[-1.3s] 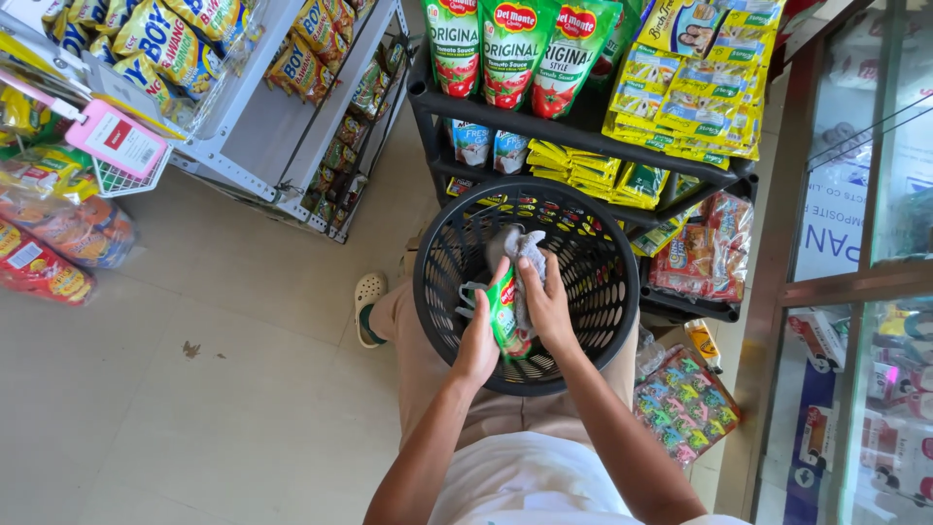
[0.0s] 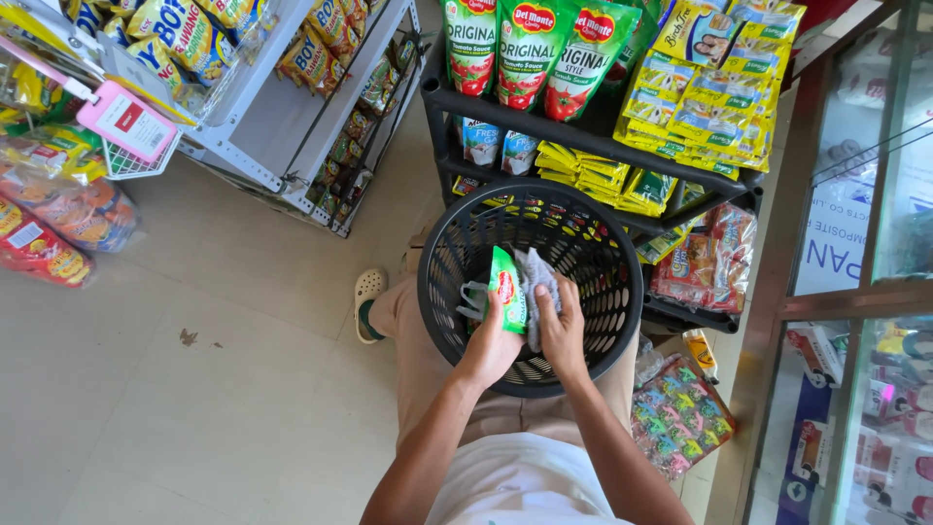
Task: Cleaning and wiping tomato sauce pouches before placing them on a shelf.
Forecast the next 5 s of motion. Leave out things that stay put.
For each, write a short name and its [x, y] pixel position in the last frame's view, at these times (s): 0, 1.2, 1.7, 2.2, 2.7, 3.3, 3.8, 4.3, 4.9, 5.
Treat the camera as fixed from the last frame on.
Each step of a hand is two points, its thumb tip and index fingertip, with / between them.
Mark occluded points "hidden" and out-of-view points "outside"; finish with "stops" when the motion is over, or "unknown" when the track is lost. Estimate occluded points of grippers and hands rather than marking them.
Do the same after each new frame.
small green tomato paste pouch: [507, 292] [528, 301] [521, 306] [499, 279] [493, 278] [497, 276] [507, 291] [508, 300] [504, 293] [496, 294]
gray wiping cloth: [536, 280] [560, 273] [548, 283] [547, 298] [553, 298] [548, 290] [543, 273] [548, 277] [548, 267] [535, 270]
left hand: [494, 276]/[526, 266] [507, 297]/[540, 282] [492, 295]/[541, 286] [458, 265]/[515, 261] [448, 266]/[503, 255] [454, 271]/[509, 252] [478, 299]/[515, 270] [476, 306]/[517, 279] [465, 297]/[508, 275] [467, 295]/[510, 278]
right hand: [539, 286]/[540, 281] [557, 275]/[562, 286] [539, 287]/[550, 294] [532, 326]/[540, 304] [541, 325]/[540, 303] [528, 309]/[543, 296] [536, 276]/[551, 278] [537, 276]/[554, 283] [538, 270]/[551, 278] [525, 278]/[541, 289]

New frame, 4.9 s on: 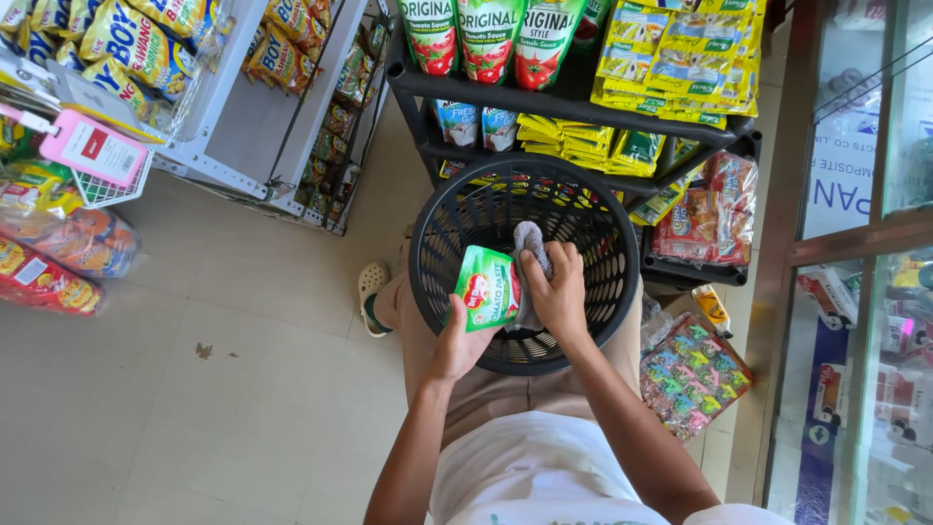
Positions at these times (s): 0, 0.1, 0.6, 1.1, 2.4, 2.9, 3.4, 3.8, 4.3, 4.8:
small green tomato paste pouch: [488, 287] [481, 289] [470, 285] [472, 281] hidden [488, 311] [504, 314] [508, 308] [530, 332] [494, 321]
gray wiping cloth: [531, 255] [517, 261] [504, 283] [500, 307] [495, 276] [507, 260] [525, 252] [536, 291] [557, 270] [538, 276]
left hand: [448, 296]/[491, 269] [452, 294]/[494, 270] [441, 285]/[492, 269] [455, 283]/[487, 274] [461, 288]/[496, 265] [470, 296]/[508, 284] [490, 299]/[523, 286] [478, 295]/[521, 267] [536, 359]/[528, 299] [490, 302]/[511, 281]
right hand: [520, 260]/[536, 266] [507, 271]/[525, 279] [491, 300]/[494, 284] [491, 341]/[489, 286] [499, 300]/[479, 254] [509, 286]/[496, 241] [525, 266]/[525, 245] [539, 269]/[527, 280] [547, 265]/[554, 263] [533, 301]/[531, 293]

